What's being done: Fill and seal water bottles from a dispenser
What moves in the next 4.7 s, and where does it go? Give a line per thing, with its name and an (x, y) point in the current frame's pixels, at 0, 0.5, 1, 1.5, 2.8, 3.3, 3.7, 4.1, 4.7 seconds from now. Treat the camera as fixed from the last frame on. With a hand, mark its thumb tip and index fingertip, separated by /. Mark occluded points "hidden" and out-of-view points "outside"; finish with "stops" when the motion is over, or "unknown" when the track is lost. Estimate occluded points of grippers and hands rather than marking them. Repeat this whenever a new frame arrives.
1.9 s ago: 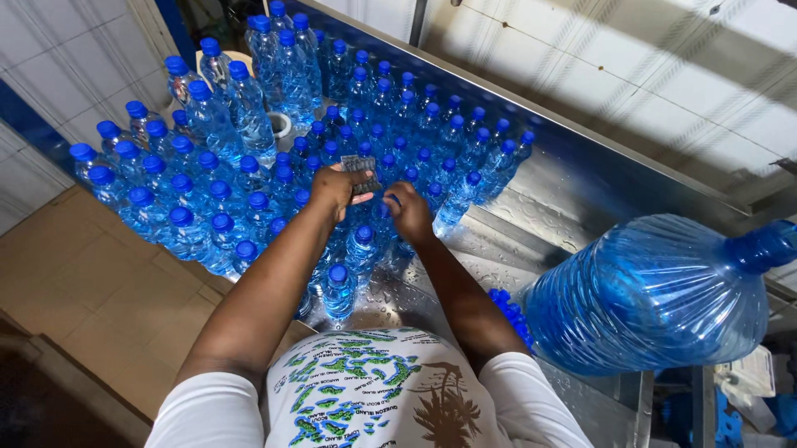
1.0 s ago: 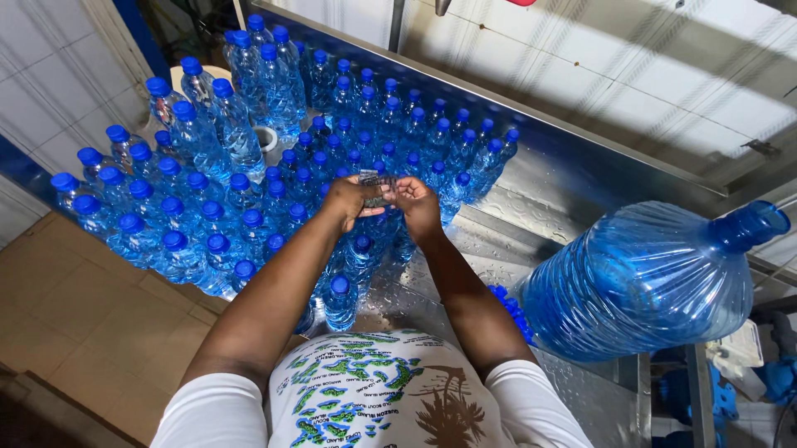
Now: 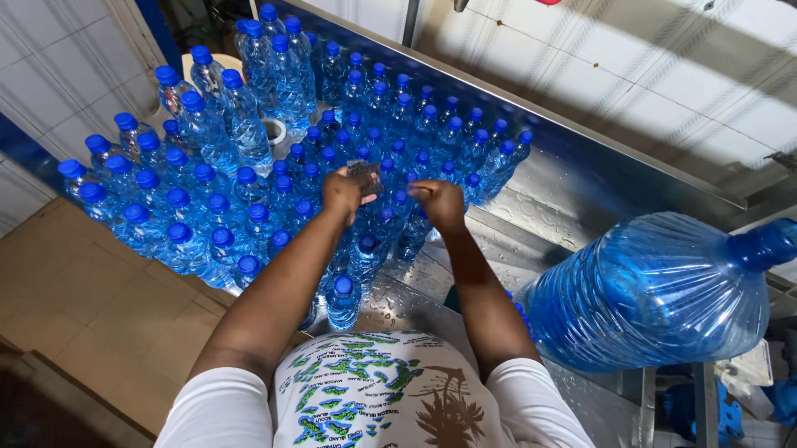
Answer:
stack of clear plastic cap seals: (365, 178) (365, 176) (365, 176) (364, 178) (363, 178) (362, 180) (363, 176) (388, 180) (407, 190)
clear plastic cap seal: hidden hidden hidden hidden hidden hidden hidden (404, 185) (422, 197)
left hand: (375, 175)/(369, 170) (376, 175)/(370, 167) (375, 178)/(370, 168) (374, 178)/(369, 168) (373, 180)/(368, 169) (372, 181)/(368, 171) (373, 178)/(369, 167) (400, 183)/(398, 173) (412, 193)/(415, 189)
right hand: (411, 194)/(408, 185) (401, 193)/(396, 188) (418, 204)/(401, 181) (395, 209)/(390, 187) (395, 205)/(394, 192) (389, 183)/(385, 182) (394, 215)/(378, 202) (404, 184)/(410, 179) (439, 198)/(428, 191)

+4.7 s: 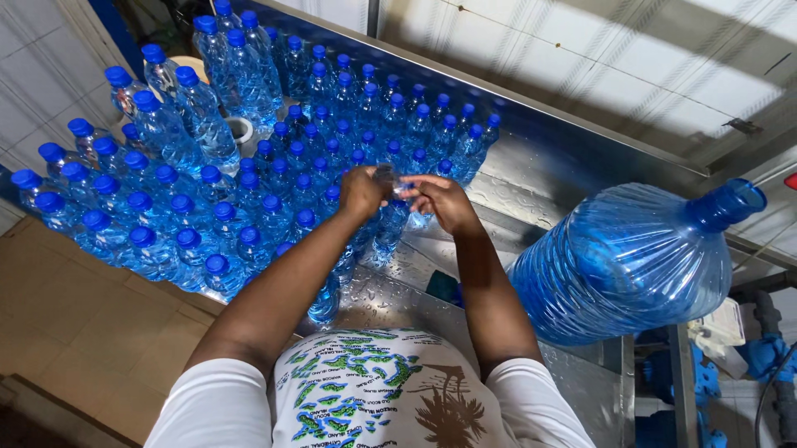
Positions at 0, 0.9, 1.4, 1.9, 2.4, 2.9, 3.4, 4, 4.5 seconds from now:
stack of clear plastic cap seals: (384, 180) (362, 171) (382, 180) (377, 180) (361, 165) (363, 166) (368, 164) (358, 158) (357, 156)
clear plastic cap seal: hidden hidden (396, 182) (414, 177) (410, 172) hidden hidden hidden hidden
left hand: (388, 183)/(391, 179) (373, 170)/(367, 164) (392, 180)/(389, 171) (382, 180)/(387, 175) (372, 162)/(364, 157) (373, 167)/(366, 156) (377, 164)/(373, 156) (369, 166)/(362, 159) (360, 160)/(361, 158)
right hand: (415, 186)/(404, 180) (407, 210)/(394, 189) (399, 182)/(401, 176) (422, 178)/(418, 168) (397, 177)/(401, 170) (406, 177)/(412, 154) (384, 157)/(382, 155) (383, 160)/(388, 157) (383, 170)/(373, 163)

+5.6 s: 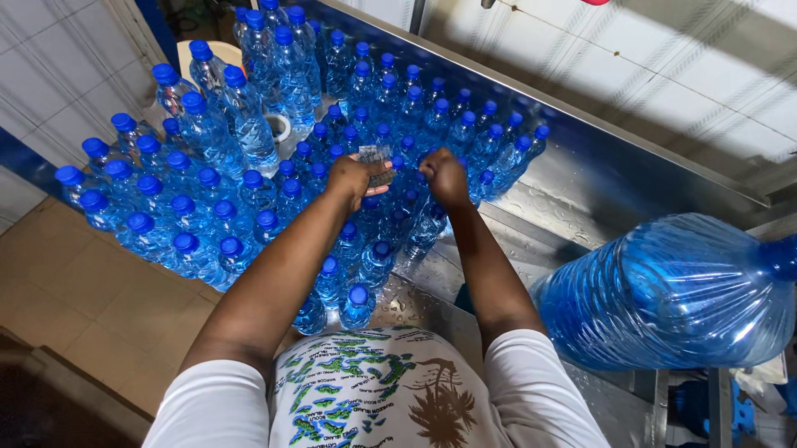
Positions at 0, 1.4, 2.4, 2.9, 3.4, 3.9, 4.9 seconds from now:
stack of clear plastic cap seals: (376, 165) (403, 170) (408, 174) (392, 175) (389, 176) (391, 173) (401, 176)
clear plastic cap seal: hidden (419, 169) (434, 177) (466, 164) (459, 160) hidden hidden
left hand: (390, 164)/(381, 157) (418, 175)/(413, 168) (423, 176)/(417, 169) (409, 177)/(401, 168) (405, 175)/(395, 166) (404, 171)/(397, 164) (416, 170)/(407, 168)
right hand: (418, 170)/(419, 169) (426, 167)/(432, 163) (447, 179)/(441, 170) (461, 163)/(459, 158) (455, 158)/(455, 154) (461, 176)/(450, 160) (427, 179)/(430, 174)

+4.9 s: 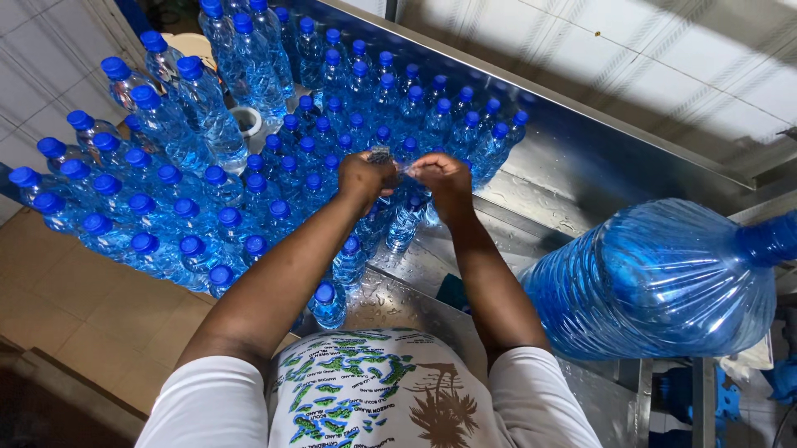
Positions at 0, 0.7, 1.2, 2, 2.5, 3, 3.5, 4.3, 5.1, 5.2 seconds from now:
stack of clear plastic cap seals: (384, 168) (384, 168) (399, 168) (407, 172) (383, 169) (369, 157) (379, 162) (375, 162) (355, 161) (353, 159)
clear plastic cap seal: (405, 171) (471, 163) hidden hidden hidden hidden hidden hidden hidden hidden
clear plastic cap seal: hidden hidden hidden (426, 181) (448, 150) hidden hidden hidden hidden hidden
clear plastic cap seal: hidden hidden hidden hidden hidden hidden (396, 163) (391, 169) (412, 133) hidden
left hand: (399, 162)/(390, 160) (395, 166)/(386, 159) (407, 165)/(402, 157) (424, 178)/(415, 174) (397, 166)/(389, 161) (384, 160)/(377, 152) (391, 164)/(386, 157) (384, 170)/(384, 167) (365, 162)/(358, 156) (366, 160)/(358, 155)
right hand: (409, 171)/(413, 165) (466, 159)/(465, 156) (445, 170)/(462, 151) (431, 188)/(429, 175) (439, 150)/(440, 150) (439, 167)/(425, 144) (400, 163)/(401, 157) (405, 166)/(391, 163) (410, 132)/(409, 132) (404, 137)/(400, 127)

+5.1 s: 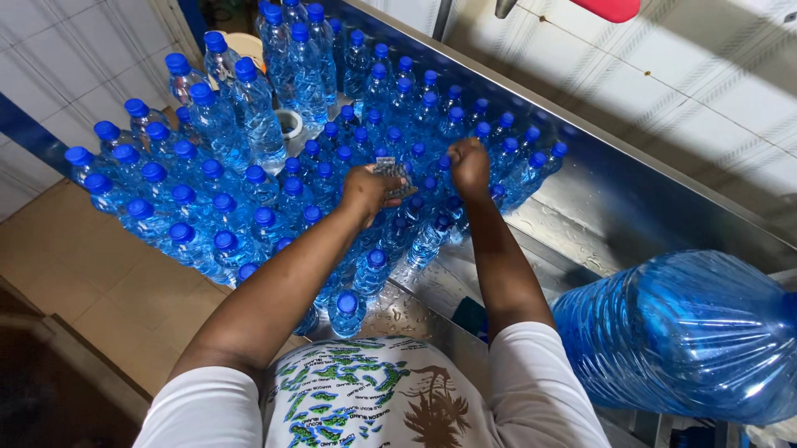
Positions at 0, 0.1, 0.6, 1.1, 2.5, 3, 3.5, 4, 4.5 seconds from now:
stack of clear plastic cap seals: (394, 178) (392, 176) (410, 178) (432, 187) (403, 180) (413, 175) (441, 184) (457, 194) (460, 202)
clear plastic cap seal: hidden hidden (424, 181) (446, 191) (512, 145) hidden hidden hidden hidden
clear plastic cap seal: hidden hidden hidden hidden hidden hidden (455, 177) (472, 195) (481, 206)
left hand: (403, 180)/(397, 173) (404, 179)/(397, 172) (422, 180)/(414, 170) (452, 196)/(447, 190) (419, 180)/(413, 175) (423, 175)/(418, 164) (450, 189)/(447, 178) (470, 198)/(463, 189) (470, 201)/(468, 191)
right hand: (449, 154)/(448, 154) (442, 159)/(439, 148) (427, 183)/(430, 175) (453, 190)/(457, 190) (511, 142)/(508, 135) (512, 166)/(507, 131) (459, 178)/(461, 173) (476, 189)/(477, 185) (498, 205)/(487, 197)

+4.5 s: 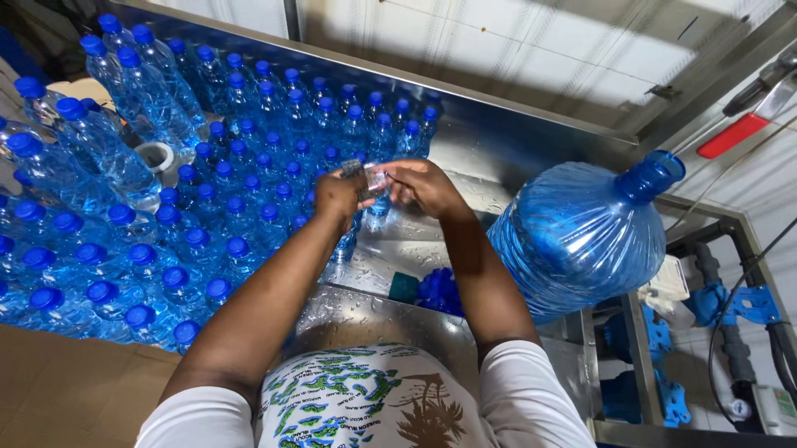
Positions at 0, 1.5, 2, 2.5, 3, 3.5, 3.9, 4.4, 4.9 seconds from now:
stack of clear plastic cap seals: (359, 180) (334, 178) (338, 178) (359, 189) (361, 186) (359, 183) (358, 174) (327, 169) (322, 170)
clear plastic cap seal: hidden hidden (352, 177) (372, 187) (382, 187) (381, 185) (403, 159) (445, 119) hidden
left hand: (367, 177)/(364, 169) (346, 170)/(338, 166) (353, 177)/(344, 167) (371, 191)/(365, 178) (375, 189)/(368, 182) (371, 190)/(370, 189) (373, 177)/(364, 164) (337, 172)/(331, 161) (334, 169)/(328, 161)
right hand: (390, 171)/(379, 167) (404, 140)/(391, 109) (351, 180)/(354, 172) (373, 192)/(377, 182) (386, 189)/(389, 180) (386, 191)/(389, 180) (413, 156)/(405, 147) (443, 118)/(442, 117) (455, 141)/(439, 108)

